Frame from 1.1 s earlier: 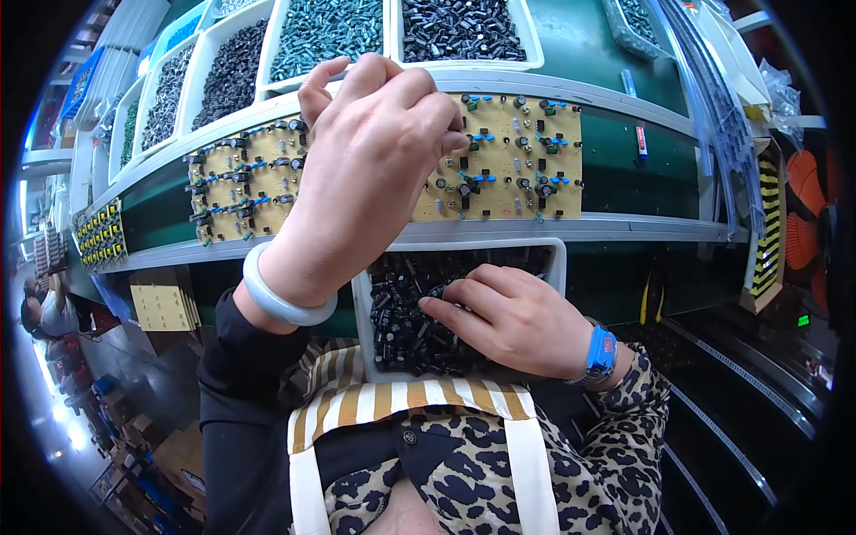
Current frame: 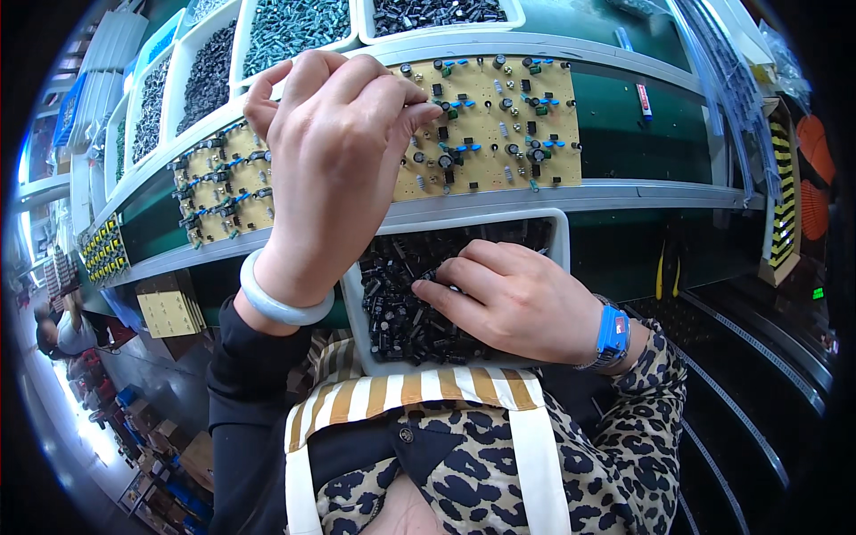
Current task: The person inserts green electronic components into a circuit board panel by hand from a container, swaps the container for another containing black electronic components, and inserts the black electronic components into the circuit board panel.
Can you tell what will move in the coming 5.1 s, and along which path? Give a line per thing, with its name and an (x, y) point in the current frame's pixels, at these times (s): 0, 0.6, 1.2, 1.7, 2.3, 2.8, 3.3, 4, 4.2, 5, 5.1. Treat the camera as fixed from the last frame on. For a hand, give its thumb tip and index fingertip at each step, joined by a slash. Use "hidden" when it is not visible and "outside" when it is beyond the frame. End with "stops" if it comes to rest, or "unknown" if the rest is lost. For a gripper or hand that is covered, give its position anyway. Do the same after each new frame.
black capacitor: hidden (506, 222) (547, 124) (540, 109) (544, 107) (536, 105) stops
black capacitor: hidden hidden hidden hidden (434, 232) (414, 190) (408, 102) hidden hidden (432, 73) (432, 73)
left hand: (425, 105)/(411, 97) (433, 165)/(425, 123) (460, 328)/(467, 317) (447, 322)/(459, 302) (420, 243)/(436, 219) (405, 205)/(411, 170) (394, 108)/(404, 85) (396, 61)/(410, 67) (400, 65)/(413, 67) (417, 197)/(456, 157) (451, 266)/(488, 241)

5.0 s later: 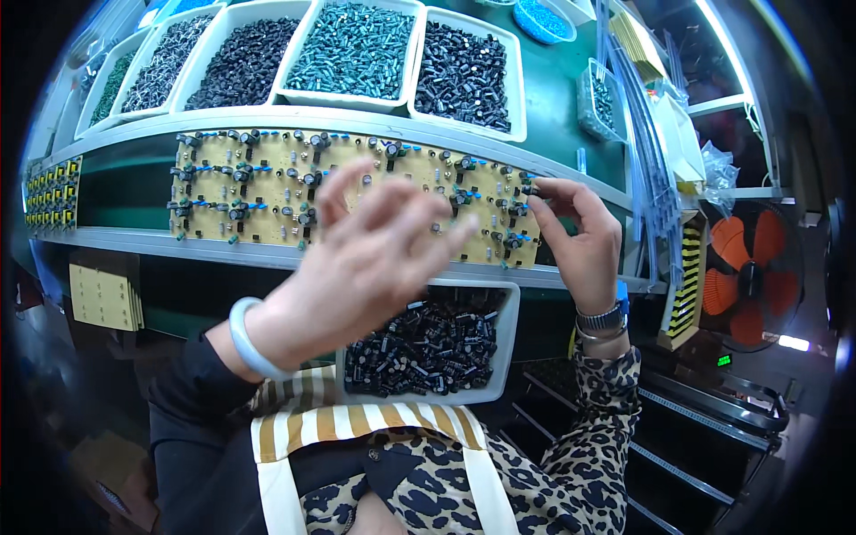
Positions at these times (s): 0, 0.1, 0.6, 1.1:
left hand: (420, 254)/(462, 232) (428, 315)/(463, 299) (421, 353)/(436, 342) (357, 348)/(339, 348)
right hand: (531, 203)/(535, 186) (535, 194)/(540, 178) (533, 192)/(539, 177) (498, 360)/(505, 346)

